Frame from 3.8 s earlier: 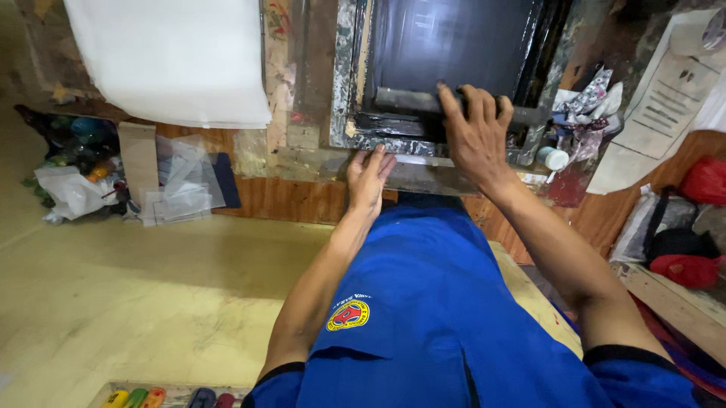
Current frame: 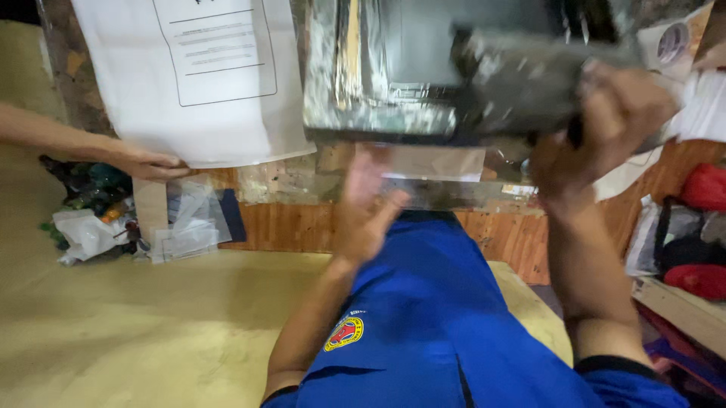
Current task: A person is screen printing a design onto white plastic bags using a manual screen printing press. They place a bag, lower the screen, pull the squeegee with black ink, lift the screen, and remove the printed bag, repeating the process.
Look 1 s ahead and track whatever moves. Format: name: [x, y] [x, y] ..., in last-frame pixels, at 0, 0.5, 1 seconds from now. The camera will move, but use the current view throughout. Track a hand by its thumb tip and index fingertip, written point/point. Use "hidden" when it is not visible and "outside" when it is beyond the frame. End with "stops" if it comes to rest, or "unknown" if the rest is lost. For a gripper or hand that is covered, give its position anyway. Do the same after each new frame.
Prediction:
ink-stained screen printing frame: [465, 62] [434, 62] [426, 76]
dark squeegee: [550, 82] outside hidden
left hand: [392, 195]/[363, 154] [386, 185]/[380, 175] [386, 184]/[376, 174]
right hand: [566, 130]/[585, 84] [477, 4]/outside [450, 27]/[435, 1]

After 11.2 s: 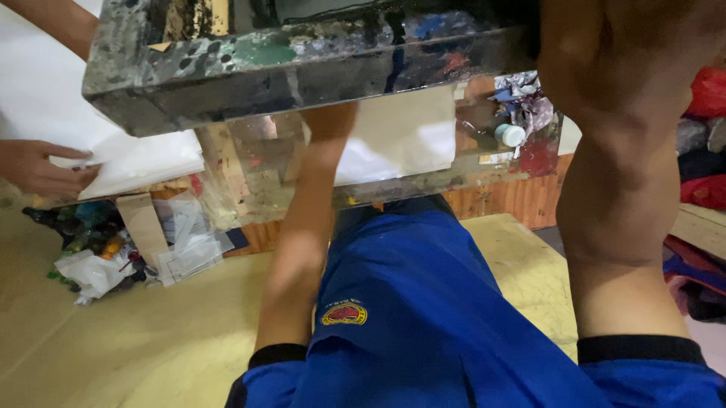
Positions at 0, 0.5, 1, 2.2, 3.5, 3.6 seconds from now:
ink-stained screen printing frame: hidden hidden [340, 36] [352, 57] [372, 63] [372, 63]
left hand: [397, 89]/[369, 83] [415, 92]/[405, 59] [399, 96]/[366, 71] [365, 143]/[376, 140] [339, 170]/[335, 170] [338, 169]/[334, 170]

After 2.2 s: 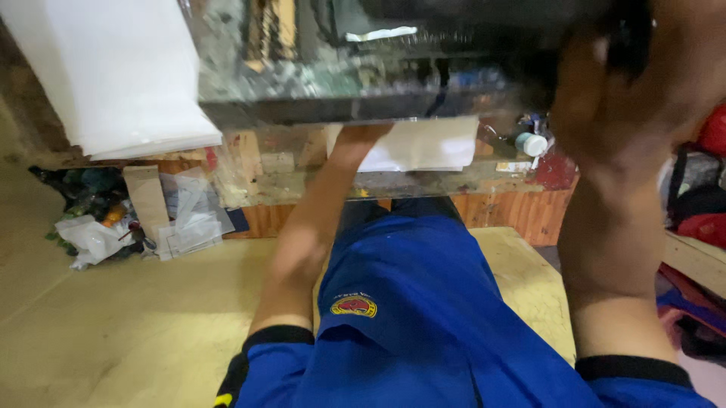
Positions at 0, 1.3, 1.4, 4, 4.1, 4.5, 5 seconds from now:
ink-stained screen printing frame: [397, 48] [403, 60] [403, 60] hidden hidden hidden [420, 69]
white plastic bag: [408, 145] hidden hidden [392, 95] [357, 97] [191, 93] [116, 116]
left hand: [384, 141]/[395, 139] [355, 165]/[350, 165] [354, 164]/[349, 165] [317, 147]/[319, 142] [264, 146]/[252, 137] [109, 167]/[92, 166] [283, 185]/[259, 158]
right hand: [595, 44]/outside [411, 132]/[399, 109] [409, 134]/[397, 107] unknown

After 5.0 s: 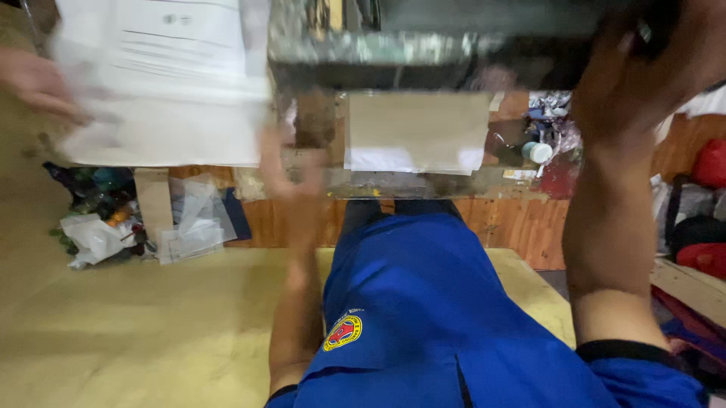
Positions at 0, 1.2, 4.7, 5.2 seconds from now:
ink-stained screen printing frame: [454, 36] [424, 68] hidden [440, 55]
dark squeegee: hidden [442, 10] hidden [531, 56]
white plastic bag: [416, 130] hidden [205, 73] [198, 80]
left hand: [310, 156]/[290, 129] [375, 165]/[371, 158] [99, 103]/[84, 98] [337, 173]/[306, 142]
right hand: [635, 29]/outside [450, 25]/[425, 1] unknown

